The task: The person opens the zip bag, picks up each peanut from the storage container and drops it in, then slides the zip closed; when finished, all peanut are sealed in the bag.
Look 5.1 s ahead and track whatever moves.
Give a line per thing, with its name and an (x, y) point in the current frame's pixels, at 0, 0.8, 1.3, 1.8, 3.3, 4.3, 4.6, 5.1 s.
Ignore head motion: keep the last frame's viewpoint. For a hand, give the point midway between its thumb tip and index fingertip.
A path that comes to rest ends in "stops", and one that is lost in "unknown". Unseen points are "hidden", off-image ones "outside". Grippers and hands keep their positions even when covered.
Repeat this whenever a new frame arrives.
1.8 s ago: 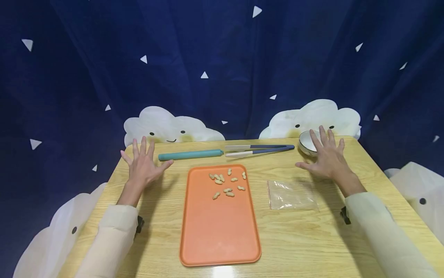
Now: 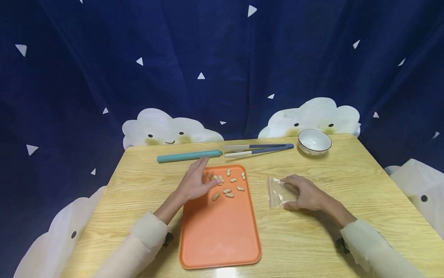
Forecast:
clear zip bag: (289, 193) (281, 191) (280, 190) (279, 191) (280, 194) (279, 197) (280, 197) (281, 200)
left hand: (217, 167) (257, 180) (261, 185) (262, 188) (264, 190) (262, 193) stops
right hand: (283, 193) (275, 190) (273, 192) (274, 187) (273, 191) (274, 190) (277, 190) (271, 191)

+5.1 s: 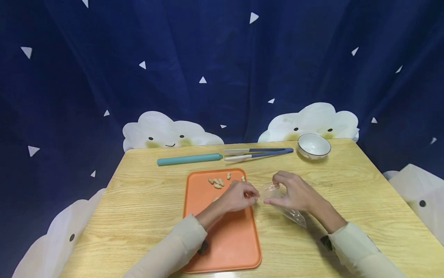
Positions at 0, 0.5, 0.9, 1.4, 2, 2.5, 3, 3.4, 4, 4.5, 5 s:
clear zip bag: (281, 204) (281, 203) (279, 203) (274, 198) (274, 195) stops
peanut in shell: (211, 181) (211, 181) (211, 181) (211, 181) (211, 181) (211, 181) (211, 181) (216, 180) (251, 182) (263, 190) hidden
left hand: (260, 197) (261, 196) (261, 196) (254, 195) (214, 176) (214, 181) (212, 182) (218, 180) (252, 182) (263, 189) (240, 182)
right hand: (271, 195) (274, 194) (265, 189) (264, 192) (264, 192) (265, 193) (265, 193) (265, 192) stops

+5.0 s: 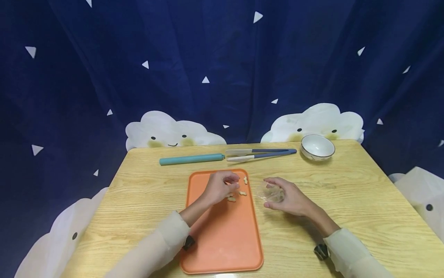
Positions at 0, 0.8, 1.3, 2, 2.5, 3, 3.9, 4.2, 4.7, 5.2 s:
peanut in shell: (218, 201) (219, 200) (220, 197) (245, 183) (265, 193) hidden hidden hidden hidden hidden
peanut in shell: (220, 187) (220, 187) (220, 187) (220, 187) (220, 187) (220, 188) (221, 189) (222, 190) (231, 185) (252, 188)
left hand: (242, 183) (221, 202) (220, 197) (247, 184) (264, 191) (239, 183) (223, 190) (224, 190) (232, 185) (255, 188)

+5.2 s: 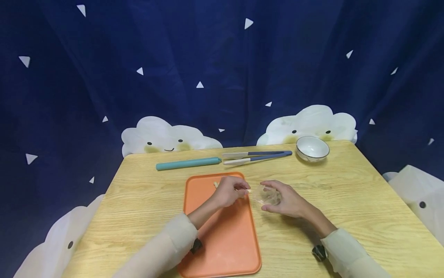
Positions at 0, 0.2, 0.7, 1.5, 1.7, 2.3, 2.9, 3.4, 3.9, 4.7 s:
peanut in shell: (248, 191) (257, 193) hidden hidden hidden hidden hidden hidden hidden hidden
peanut in shell: (216, 185) (216, 185) (216, 185) (216, 185) (216, 185) (217, 186) (228, 182) (252, 188) hidden hidden
left hand: (251, 190) (258, 192) (248, 186) (220, 181) (217, 183) (217, 186) (229, 182) (253, 187) (259, 189) (227, 181)

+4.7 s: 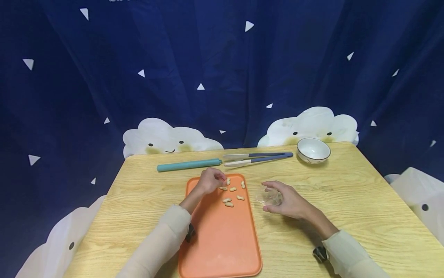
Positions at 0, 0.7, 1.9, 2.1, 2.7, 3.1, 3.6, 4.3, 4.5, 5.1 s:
peanut in shell: (223, 188) (223, 189) (244, 187) (253, 191) hidden hidden hidden hidden hidden hidden
peanut in shell: (228, 181) (228, 181) (228, 181) (228, 181) (228, 181) (228, 181) (228, 181) (230, 181) (229, 181) (238, 182)
left hand: (227, 182) (225, 189) (246, 188) (254, 192) (256, 188) (238, 178) (232, 179) (230, 182) (230, 181) (239, 181)

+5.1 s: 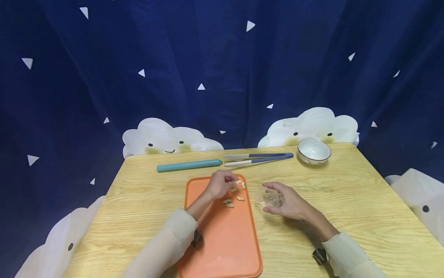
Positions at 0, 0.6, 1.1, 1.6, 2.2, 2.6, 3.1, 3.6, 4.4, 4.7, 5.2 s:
peanut in shell: (239, 182) (259, 191) hidden hidden hidden hidden hidden hidden hidden hidden hidden
peanut in shell: (234, 190) (234, 190) (234, 190) (234, 190) (234, 189) (235, 187) (246, 187) (263, 194) hidden hidden hidden
left hand: (240, 182) (259, 190) (248, 186) (235, 185) (236, 190) (236, 187) (248, 186) (263, 193) (242, 182) (243, 182) (247, 185)

